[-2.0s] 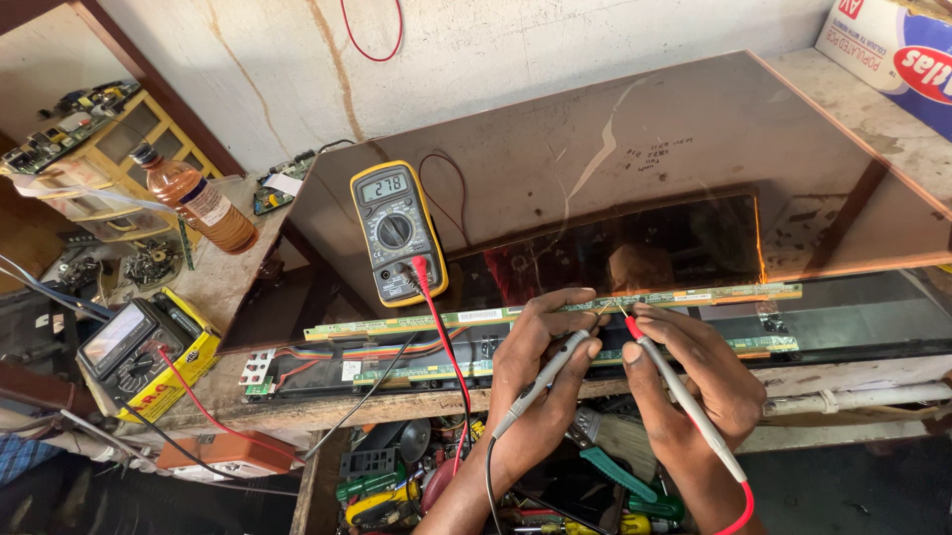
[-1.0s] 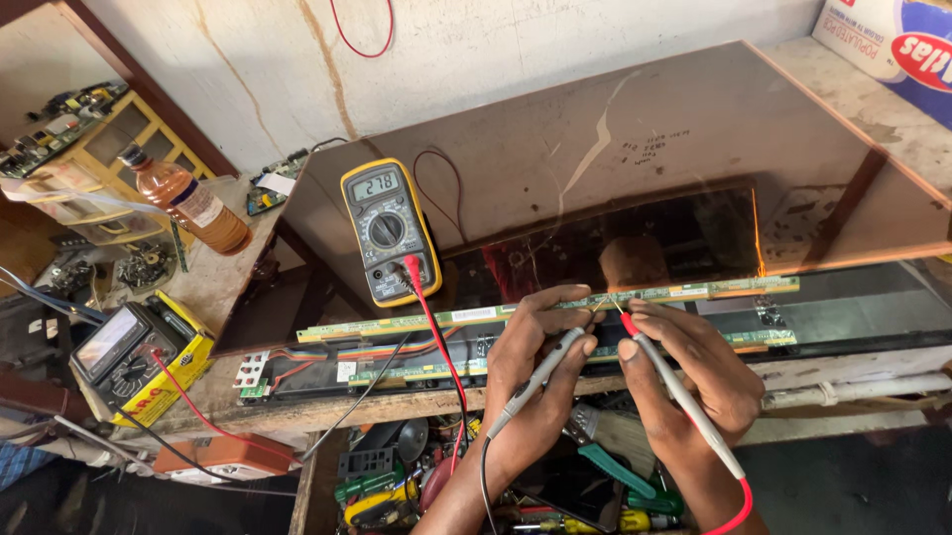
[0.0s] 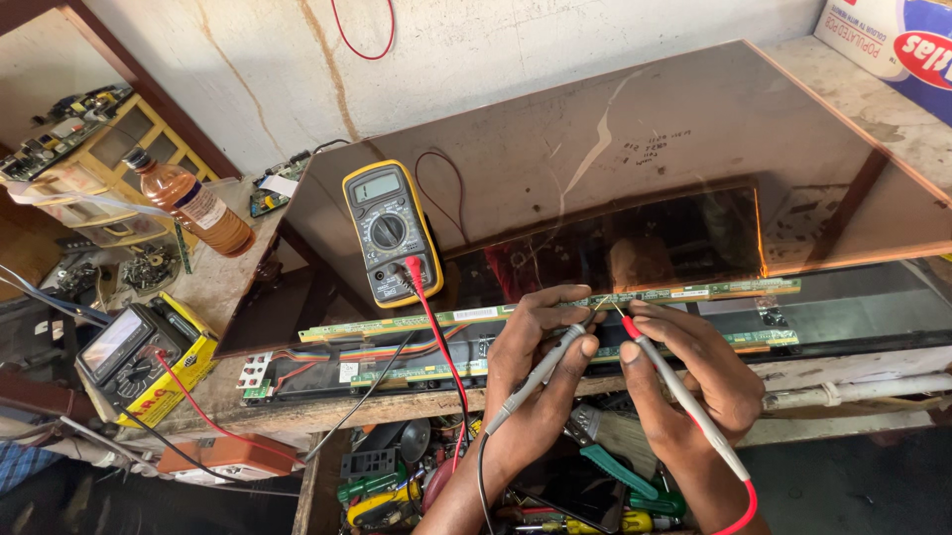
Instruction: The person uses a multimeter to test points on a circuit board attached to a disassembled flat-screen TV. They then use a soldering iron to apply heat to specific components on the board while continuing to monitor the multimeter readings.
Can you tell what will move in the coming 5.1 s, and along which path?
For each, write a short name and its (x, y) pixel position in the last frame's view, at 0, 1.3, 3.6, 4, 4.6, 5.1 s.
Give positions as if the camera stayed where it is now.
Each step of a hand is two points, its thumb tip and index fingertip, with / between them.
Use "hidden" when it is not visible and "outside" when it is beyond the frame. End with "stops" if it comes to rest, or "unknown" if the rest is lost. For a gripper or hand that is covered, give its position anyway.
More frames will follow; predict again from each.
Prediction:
grey multimeter probe with red lead: (683, 395) (683, 395) hidden hidden (683, 415) (721, 426)
long narrow green display circuit board: (549, 306) (550, 306) hidden (374, 342) (517, 328) (538, 316)
right hand: (625, 340)/(641, 318) (624, 337)/(641, 317) (319, 523)/(311, 500) (411, 435)/(410, 414) (631, 353)/(648, 334) (671, 367)/(687, 347)

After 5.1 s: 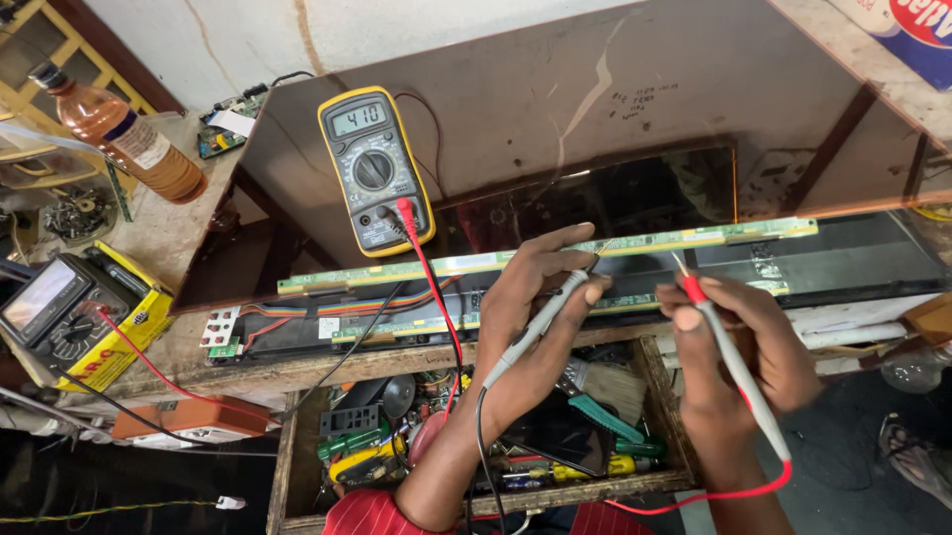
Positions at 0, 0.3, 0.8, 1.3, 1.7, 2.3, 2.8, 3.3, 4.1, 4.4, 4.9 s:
grey multimeter probe with red lead: (735, 366) (710, 440) (686, 468) (516, 403) (520, 391) (513, 374) (511, 375) (512, 372) (513, 371) (513, 371) (507, 377)
grey multimeter probe with black lead: (537, 325) (526, 336) (541, 443) (500, 423) (498, 420) (495, 406) stops
long narrow green display circuit board: (547, 254) (555, 248) (505, 251) stops
left hand: (595, 290)/(589, 258) (590, 296)/(580, 260) (598, 415)/(603, 380) (555, 408)/(544, 388) (543, 389)/(543, 368) (532, 372)/(534, 355) stops
right hand: (684, 308)/(700, 287) (663, 385)/(687, 362) (615, 413)/(627, 400) outside outside outside outside outside outside outside outside

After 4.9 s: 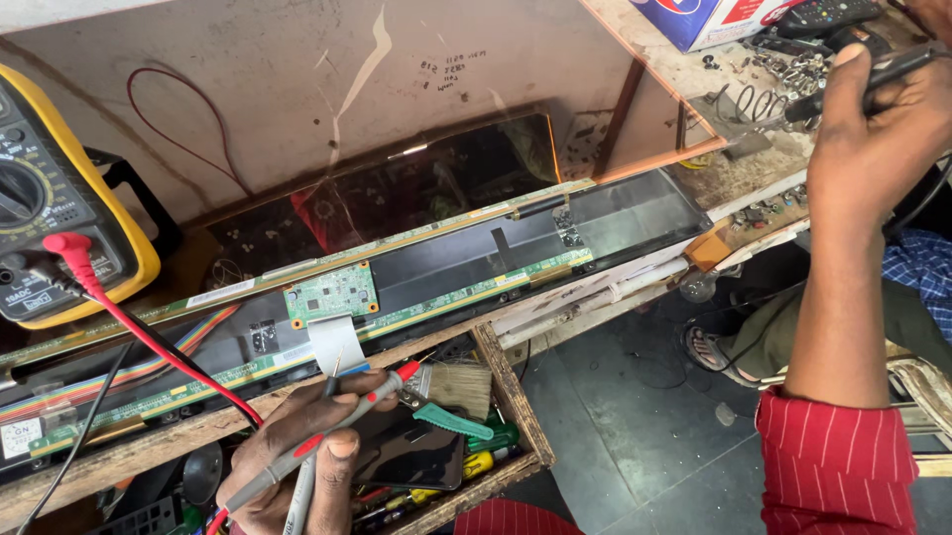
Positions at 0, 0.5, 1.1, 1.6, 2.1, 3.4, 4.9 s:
grey multimeter probe with red lead: (323, 435) (320, 433) (319, 436) (321, 444) (326, 433) (319, 439) (324, 363)
grey multimeter probe with black lead: (306, 481) (304, 481) (302, 484) (297, 508) (304, 516) (315, 509) (316, 427)
black-handled soldering iron: (815, 106) (809, 102) (808, 103) hidden hidden (570, 387) (588, 375)
left hand: (340, 423)/(341, 395) (341, 422)/(342, 398) (343, 425)/(342, 402) (370, 422)/(356, 397) (369, 419)/(360, 387) (351, 425)/(337, 401) (372, 363)/(372, 355)
right hand: (859, 90)/(867, 80) (851, 89)/(850, 83) (850, 86)/(851, 79) (859, 118)/(866, 103) unknown

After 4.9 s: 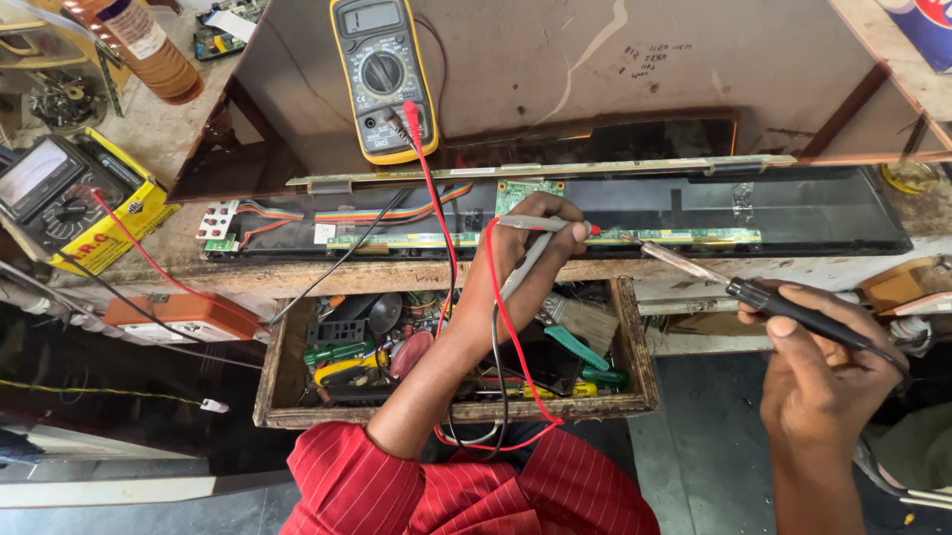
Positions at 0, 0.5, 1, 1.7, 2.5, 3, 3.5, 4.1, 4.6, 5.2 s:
black-handled soldering iron: (756, 297) (758, 301) (751, 301) (752, 302) (721, 326) (717, 324) (720, 320) (725, 313) stops
left hand: (584, 229)/(576, 231) (587, 227)/(578, 229) (586, 227)/(579, 228) (568, 230)/(559, 227) stops
right hand: (778, 326)/(781, 299) (772, 325)/(780, 306) (769, 333)/(776, 309) (769, 332)/(784, 314) (720, 347)/(745, 339) (714, 345)/(736, 338) (719, 344)/(744, 330) (735, 338)/(753, 324) (737, 340)/(761, 333) (735, 341)/(757, 321)

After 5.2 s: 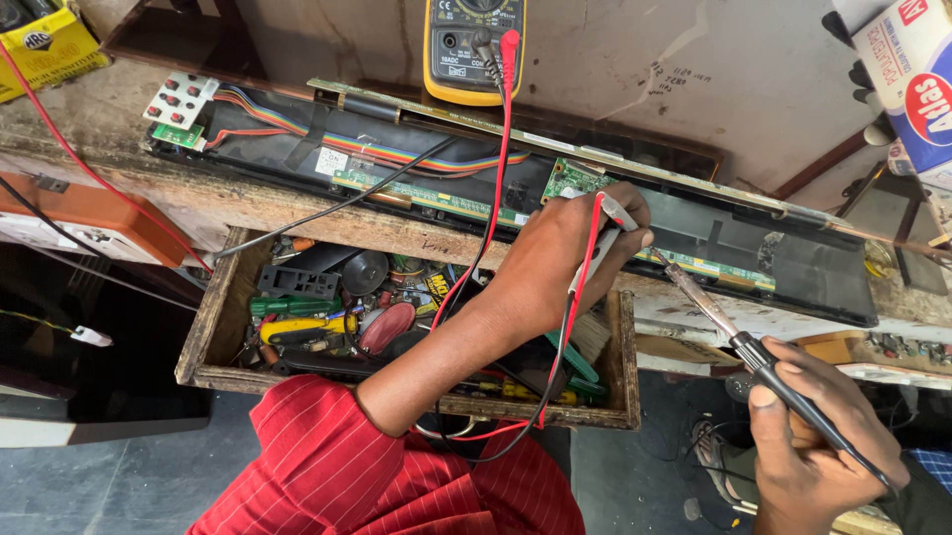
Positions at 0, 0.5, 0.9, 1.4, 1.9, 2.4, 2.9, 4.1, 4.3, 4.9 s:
black-handled soldering iron: (757, 357) (756, 355) (756, 349) (757, 351) (757, 351) (750, 351) (754, 355) (737, 365) (736, 365) (745, 364)
right hand: (761, 384)/(786, 369) (762, 385)/(787, 370) (762, 377)/(785, 371) (758, 381)/(793, 380) (759, 382)/(799, 381) (753, 383)/(780, 378) (758, 387)/(790, 381) (735, 403)/(757, 384) (735, 398)/(755, 386) (742, 401)/(766, 386)

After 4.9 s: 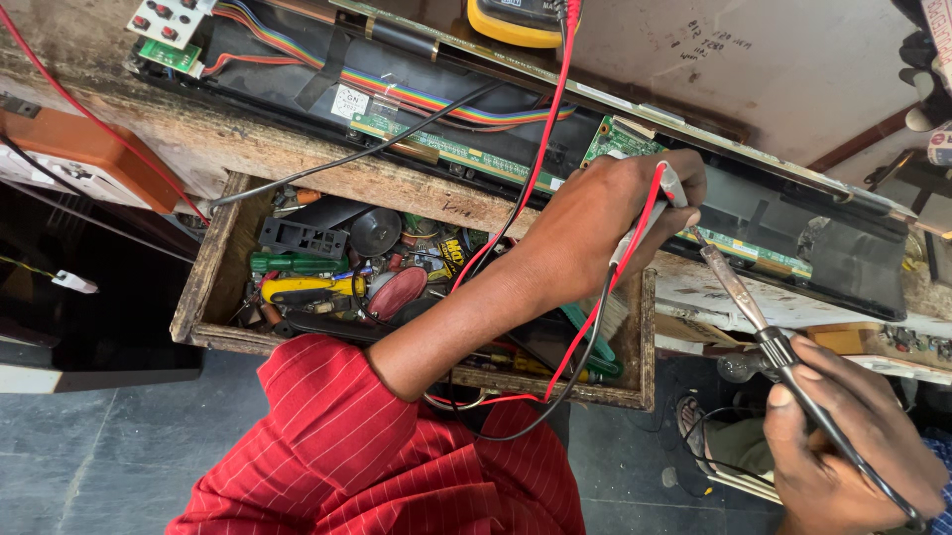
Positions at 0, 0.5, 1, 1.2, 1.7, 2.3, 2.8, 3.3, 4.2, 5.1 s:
grey multimeter probe with red lead: (672, 184) (671, 177) (671, 179) (670, 179) (671, 176) (676, 185) (691, 220) (720, 326) (732, 314) (730, 312)
grey multimeter probe with black lead: (634, 238) (633, 236) (633, 240) (631, 241) (634, 237) (633, 250) (647, 266) (710, 345) (713, 365) (708, 365)
black-handled soldering iron: (779, 352) (783, 350) (791, 346) (791, 346) (813, 350) (886, 336) (919, 306) (887, 253) (873, 257) (873, 255)
left hand: (695, 216)/(683, 201) (697, 216)/(681, 197) (698, 213)/(682, 194) (698, 212)/(682, 193) (697, 209)/(682, 189) (702, 214)/(689, 193) (727, 237)/(727, 217) (748, 306)/(769, 265) (758, 296)/(779, 269) (757, 294)/(771, 269)
right hand: (770, 389)/(799, 376) (784, 388)/(809, 384) (789, 382)/(824, 377) (792, 385)/(824, 381) (818, 399)/(850, 384) (902, 383)/(921, 369) outside (926, 278)/(943, 269) (902, 278)/(925, 270) (902, 278)/(926, 273)

